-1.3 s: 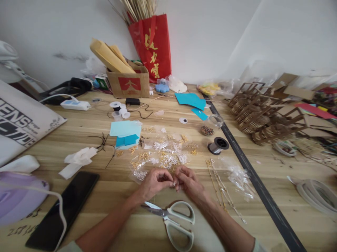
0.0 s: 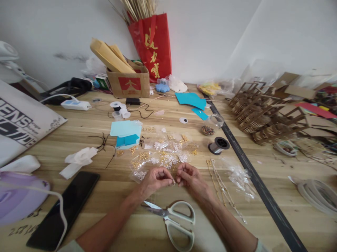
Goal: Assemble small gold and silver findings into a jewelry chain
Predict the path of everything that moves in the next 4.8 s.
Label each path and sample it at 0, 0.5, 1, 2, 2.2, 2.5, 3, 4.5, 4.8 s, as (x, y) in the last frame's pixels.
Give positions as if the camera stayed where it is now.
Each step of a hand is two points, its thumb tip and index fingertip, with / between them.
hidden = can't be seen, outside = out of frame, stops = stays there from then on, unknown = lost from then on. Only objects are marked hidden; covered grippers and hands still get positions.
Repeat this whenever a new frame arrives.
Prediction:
short beaded chain on clear thread: (174, 183) (174, 186) (175, 185) (173, 179) (173, 178) (172, 177) (172, 175) (168, 173) (169, 176)
left hand: (175, 183)/(171, 181) (177, 187)/(172, 184) (177, 186)/(174, 184) (169, 177)/(168, 180) (169, 178)/(167, 182) (170, 176)/(166, 182) (173, 178)/(171, 179) (169, 167)/(168, 173) (170, 168)/(169, 174)
right hand: (177, 171)/(178, 172) (186, 163)/(188, 163) (188, 162)/(189, 162) (175, 176)/(174, 180) (175, 175)/(174, 181) (174, 175)/(173, 181) (174, 176)/(174, 181) (171, 181)/(173, 187) (173, 177)/(174, 184)

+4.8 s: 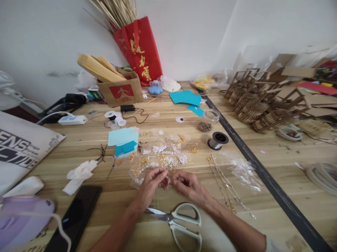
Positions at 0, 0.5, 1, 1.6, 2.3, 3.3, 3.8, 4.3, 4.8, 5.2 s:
left hand: (168, 172)/(168, 178) (174, 181)/(169, 181) (172, 180)/(168, 179) (173, 181)/(169, 181) (171, 181)/(169, 181) (167, 175)/(168, 176) (164, 171)/(164, 173) (164, 170)/(164, 171) stops

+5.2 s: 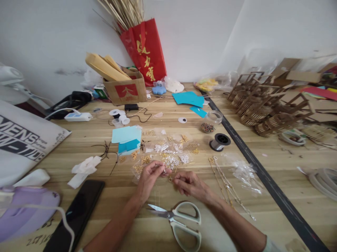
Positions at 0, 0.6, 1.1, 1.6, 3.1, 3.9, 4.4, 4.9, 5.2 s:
short beaded chain on clear thread: (169, 176) (174, 179) (175, 176) (176, 176) (175, 173) (177, 178) stops
left hand: (167, 167)/(165, 168) (176, 177)/(173, 179) (175, 181)/(174, 177) (174, 183)/(174, 180) (170, 177)/(170, 180) (170, 190)/(172, 185) (165, 195)/(168, 192) (165, 195)/(167, 198) (162, 193)/(164, 194)
right hand: (172, 180)/(177, 189) (175, 178)/(172, 179) (179, 172)/(178, 175) (181, 170)/(179, 171) (183, 167)/(183, 168) (182, 169)/(180, 172) (183, 169)/(181, 171) (184, 208)/(184, 206) (184, 227)/(183, 219)

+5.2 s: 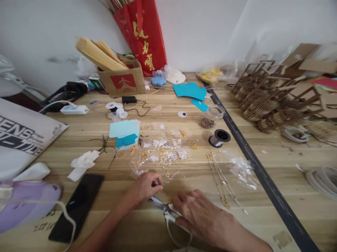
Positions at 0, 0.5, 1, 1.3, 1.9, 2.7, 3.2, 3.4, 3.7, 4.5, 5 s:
white-handled scissors: (169, 212) (168, 212) (194, 209) (188, 210) (180, 201) (179, 211) (180, 214) stops
short beaded chain on clear thread: (172, 176) (171, 177) (170, 177) (170, 177) (170, 175) (169, 177) (169, 177) (169, 177) (169, 177) (165, 180) (166, 186)
left hand: (159, 187)/(160, 189) (158, 183)/(160, 188) (157, 181)/(159, 186) (157, 181)/(158, 186) (158, 182)/(160, 185) (156, 177)/(155, 182) (159, 175)/(164, 177) (159, 175)/(164, 176) (160, 175)/(165, 176) (165, 185)/(163, 186) (160, 191)/(164, 193)
right hand: (178, 220)/(177, 213) (180, 220)/(172, 215) (199, 233)/(187, 213) (196, 209)/(182, 213) (181, 194)/(171, 201) (181, 222)/(176, 216) (188, 206)/(178, 206) (178, 175)/(173, 176) (179, 175)/(173, 176) (169, 179)/(167, 182) (171, 185)/(170, 188)

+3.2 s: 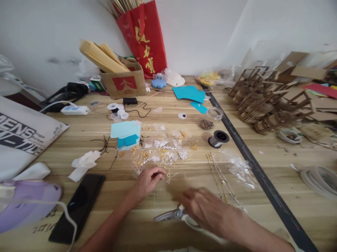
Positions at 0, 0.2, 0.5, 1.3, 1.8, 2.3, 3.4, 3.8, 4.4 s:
short beaded chain on clear thread: (173, 176) (173, 176) (173, 176) (167, 179) (168, 185) (165, 187) (170, 177) (170, 177) (163, 188)
left hand: (161, 174)/(166, 177) (161, 174)/(166, 176) (162, 175)/(166, 176) (167, 184)/(166, 185) (162, 191)/(165, 192) (162, 190)/(160, 194) (168, 176)/(171, 179) (169, 176)/(169, 180) (166, 175)/(167, 176)
right hand: (190, 204)/(180, 205) (180, 174)/(174, 175) (181, 174)/(175, 175) (172, 178)/(170, 180) (173, 184)/(172, 188) (173, 177)/(171, 179) (171, 177)/(174, 179) stops

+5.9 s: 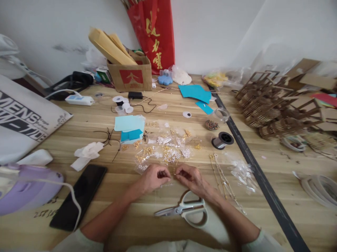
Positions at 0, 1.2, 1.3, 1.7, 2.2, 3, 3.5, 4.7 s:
short beaded chain on clear thread: (167, 185) (163, 183) (164, 182) (161, 180) (161, 180) (161, 181) (163, 180) (168, 179)
left hand: (169, 179)/(169, 181) (154, 182)/(153, 186) (153, 182)/(153, 186) (152, 180)/(153, 184) (153, 182)/(152, 185) (156, 180)/(155, 185) (160, 169)/(160, 172) (170, 177)/(168, 177)
right hand: (176, 176)/(177, 179) (180, 184)/(176, 186) (180, 183)/(176, 185) (178, 179)/(175, 181) (175, 180)/(173, 181) (177, 180)/(174, 182) (170, 187)/(171, 190) (172, 178)/(172, 178)

